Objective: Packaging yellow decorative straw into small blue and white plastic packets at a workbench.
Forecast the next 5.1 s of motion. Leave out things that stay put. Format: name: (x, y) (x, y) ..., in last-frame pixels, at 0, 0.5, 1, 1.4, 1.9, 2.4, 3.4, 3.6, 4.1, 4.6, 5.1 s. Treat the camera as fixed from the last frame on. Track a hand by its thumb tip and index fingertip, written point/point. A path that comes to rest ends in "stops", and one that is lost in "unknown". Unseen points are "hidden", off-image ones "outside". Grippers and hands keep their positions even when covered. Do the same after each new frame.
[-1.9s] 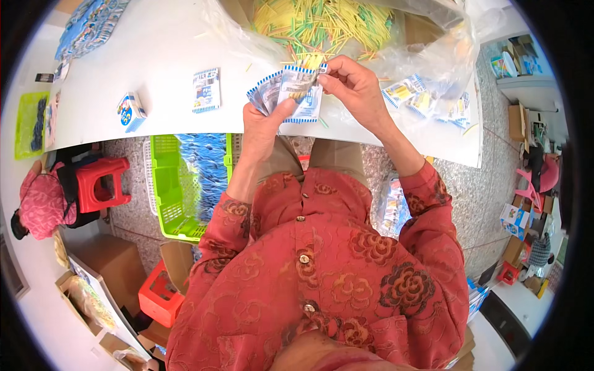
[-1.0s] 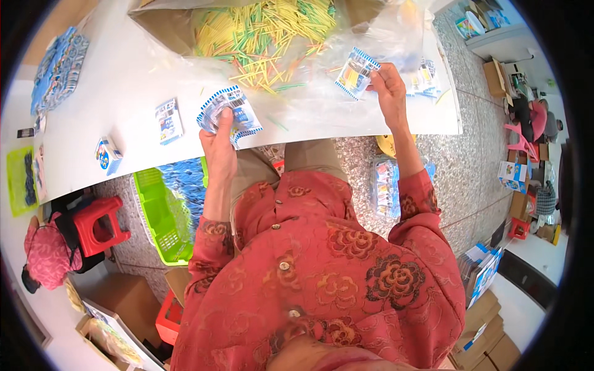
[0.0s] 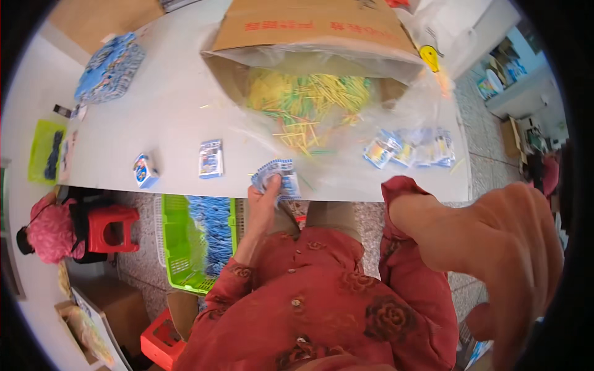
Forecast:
stack of blue and white packets: (278, 178) (277, 182) (280, 179) (279, 178) (277, 180) (278, 184) (270, 188) (266, 187) (249, 184) (236, 185) (227, 188)
blue and white plastic packet: hidden hidden hidden hidden hidden hidden hidden hidden (269, 180) (255, 179) (246, 182)
left hand: (278, 178)/(280, 171) (278, 181)/(280, 173) (281, 178)/(284, 171) (279, 176)/(283, 168) (280, 177)/(282, 170) (285, 188)/(284, 179) (287, 195)/(285, 184) (281, 195)/(280, 183) (272, 189)/(266, 176) (261, 187)/(252, 174) (254, 190)/(241, 176)
right hand: (526, 300)/(504, 295) (494, 286)/(481, 281) (459, 251)/(449, 243) (438, 216)/(432, 206) (289, 171)/(294, 160) (294, 170)/(296, 164) (289, 191)/(289, 187) (284, 200)/(282, 196) (309, 127)/(305, 123) (297, 125)/(296, 121) (293, 128)/(284, 116)

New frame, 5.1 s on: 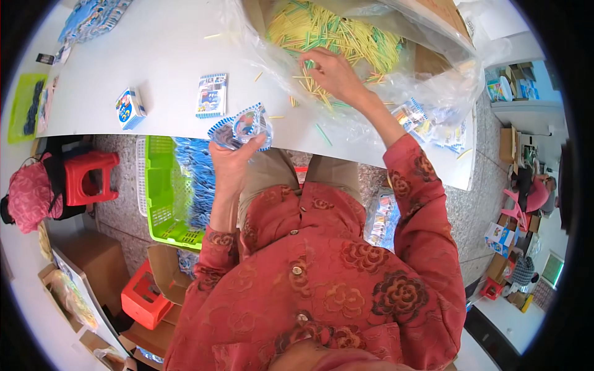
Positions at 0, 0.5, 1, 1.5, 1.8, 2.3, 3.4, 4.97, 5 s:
stack of blue and white packets: (228, 132) (236, 134) (238, 134) (241, 135) (242, 134) (255, 134) (286, 118) (262, 115) (261, 116)
blue and white plastic packet: (252, 126) (263, 127) (264, 128) (267, 129) (268, 129) (282, 131) (307, 118) (287, 110) (287, 111)
bunch of yellow straws: hidden hidden hidden hidden (336, 52) (335, 77) (339, 99) (287, 100) (287, 100)
left hand: (262, 137)/(247, 118) (270, 139)/(255, 120) (272, 140)/(260, 120) (276, 142)/(261, 119) (276, 141)/(263, 120) (287, 140)/(274, 119) (307, 130)/(304, 118) (287, 123)/(281, 106) (287, 123)/(281, 106)
right hand: (310, 72)/(302, 58) (324, 74)/(302, 65) (322, 78)/(314, 74) (318, 76)/(312, 70) (330, 58)/(324, 50) (328, 83)/(330, 76) (329, 110)/(324, 104) (330, 76)/(322, 72) (331, 77)/(322, 73)

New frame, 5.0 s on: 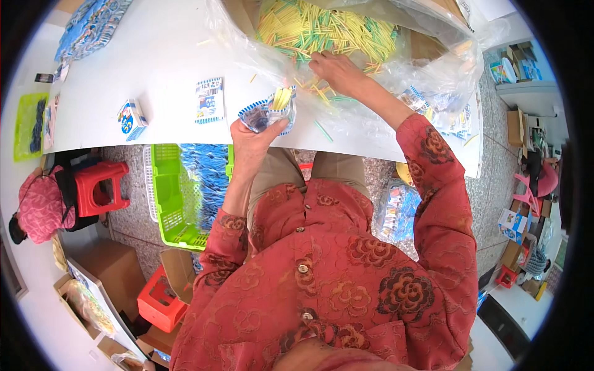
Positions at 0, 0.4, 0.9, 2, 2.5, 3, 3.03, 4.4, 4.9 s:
stack of blue and white packets: (257, 117) (260, 117) (268, 115) (274, 117) (270, 116) (292, 119) (293, 119) (305, 128) (304, 131)
blue and white plastic packet: (282, 109) (287, 111) (294, 109) (302, 113) (341, 106) (405, 104) (406, 104) (403, 109) (403, 109)
bunch of yellow straws: (281, 99) (286, 100) (295, 97) (301, 103) hidden hidden hidden hidden hidden
small bunch of yellow and pink straws: hidden hidden (340, 50) (302, 99) hidden hidden hidden hidden hidden
left hand: (283, 122)/(276, 105) (287, 123)/(281, 106) (293, 121)/(288, 106) (299, 126)/(296, 110) (280, 113)/(286, 112) (303, 116)/(309, 113) (304, 116)/(309, 114) (313, 137)/(312, 123) (312, 138)/(311, 128)
right hand: (327, 71)/(318, 68) (324, 82)/(317, 76) (342, 49)/(336, 46) (316, 105)/(310, 94) (359, 100)/(359, 94) (411, 109)/(413, 106) (411, 109)/(413, 106) (328, 131)/(331, 110) (328, 142)/(331, 135)

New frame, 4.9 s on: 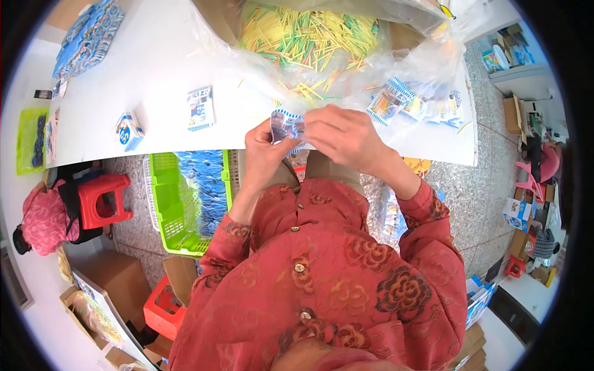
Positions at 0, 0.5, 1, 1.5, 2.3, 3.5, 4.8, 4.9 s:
stack of blue and white packets: (287, 129) (288, 135) (280, 123) (276, 117) (269, 118) hidden (260, 126) (263, 125)
left hand: (297, 136)/(295, 126) (301, 143)/(298, 132) (291, 132)/(292, 121) (286, 126)/(287, 117) (288, 125)/(285, 120) unknown
right hand: (310, 138)/(311, 130) (310, 136)/(312, 131) (300, 129)/(295, 124) (295, 123)/(290, 115) (291, 119)/(287, 105) (364, 40)/(364, 31) (333, 58)/(334, 53) (328, 63)/(329, 56)

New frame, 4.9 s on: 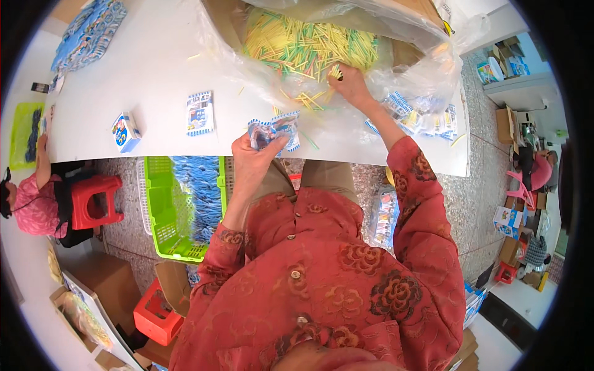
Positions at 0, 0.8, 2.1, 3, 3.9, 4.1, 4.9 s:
bunch of yellow straws: (335, 72) (314, 102) (284, 115) (283, 116) (290, 112) (294, 112) (284, 115)
small bunch of yellow straws: hidden hidden hidden hidden (327, 56) (313, 82) (286, 113)
right hand: (328, 74)/(329, 67) (305, 113)/(303, 108) (330, 61)/(323, 56) (326, 73)/(318, 69) (331, 56)/(328, 57) (320, 82)/(313, 78) (304, 107)/(295, 91)

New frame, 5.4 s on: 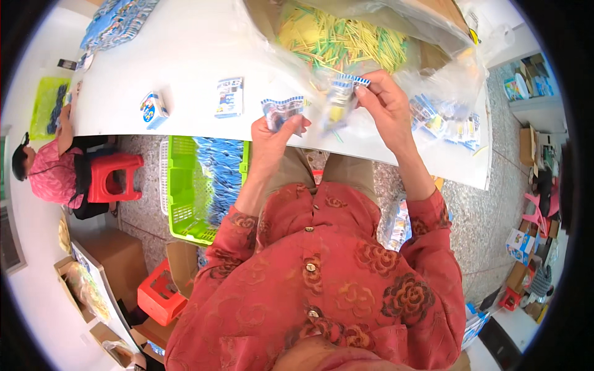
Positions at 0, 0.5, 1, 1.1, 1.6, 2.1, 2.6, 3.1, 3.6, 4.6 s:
stack of blue and white packets: (283, 114) (292, 113) (275, 117) (281, 117) (329, 134) (325, 133) (315, 122) (319, 126) (326, 125) (323, 121)
blue and white plastic packet: (341, 100) (393, 113) (399, 112) (402, 115) stops
left hand: (295, 118)/(297, 116) (303, 118)/(306, 117) (289, 121)/(291, 121) (291, 120)/(294, 120) (329, 133)/(337, 136) (319, 141)/(318, 143) (313, 136)/(309, 138) (323, 137)/(316, 134) (324, 132)/(319, 130) (322, 128)/(318, 124)
right hand: (354, 93)/(352, 90) (408, 110)/(407, 104) (410, 115)/(414, 112) (411, 118)/(416, 114) (375, 119)/(376, 105) (333, 124)/(336, 119) (329, 125)/(329, 104) (339, 126)/(340, 116) (338, 130)/(339, 121) (327, 131)/(325, 125)

